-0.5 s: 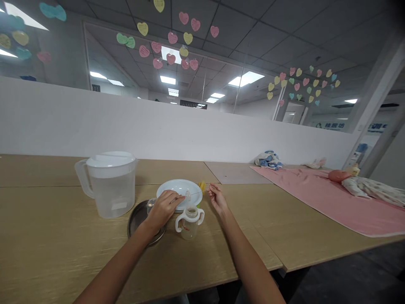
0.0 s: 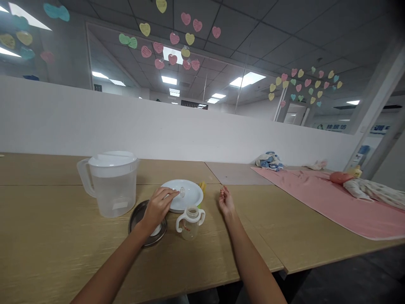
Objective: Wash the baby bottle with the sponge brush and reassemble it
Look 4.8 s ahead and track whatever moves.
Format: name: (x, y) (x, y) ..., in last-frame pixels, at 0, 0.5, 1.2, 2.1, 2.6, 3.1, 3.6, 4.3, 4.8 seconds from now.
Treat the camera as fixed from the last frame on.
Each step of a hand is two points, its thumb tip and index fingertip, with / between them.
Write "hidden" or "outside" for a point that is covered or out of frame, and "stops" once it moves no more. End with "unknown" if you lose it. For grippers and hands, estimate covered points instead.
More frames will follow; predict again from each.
clear nipple with weighted straw: (181, 193) (177, 193) (175, 197) (171, 187) (163, 191) (172, 189) (182, 197) (184, 206) (181, 210)
left hand: (173, 198)/(181, 195) (170, 194)/(176, 191) (172, 199)/(177, 198) (168, 184)/(169, 183) (166, 185)/(164, 183) (170, 186)/(169, 186) (181, 193)/(181, 192) (189, 205)/(188, 203) (181, 203)/(181, 206)

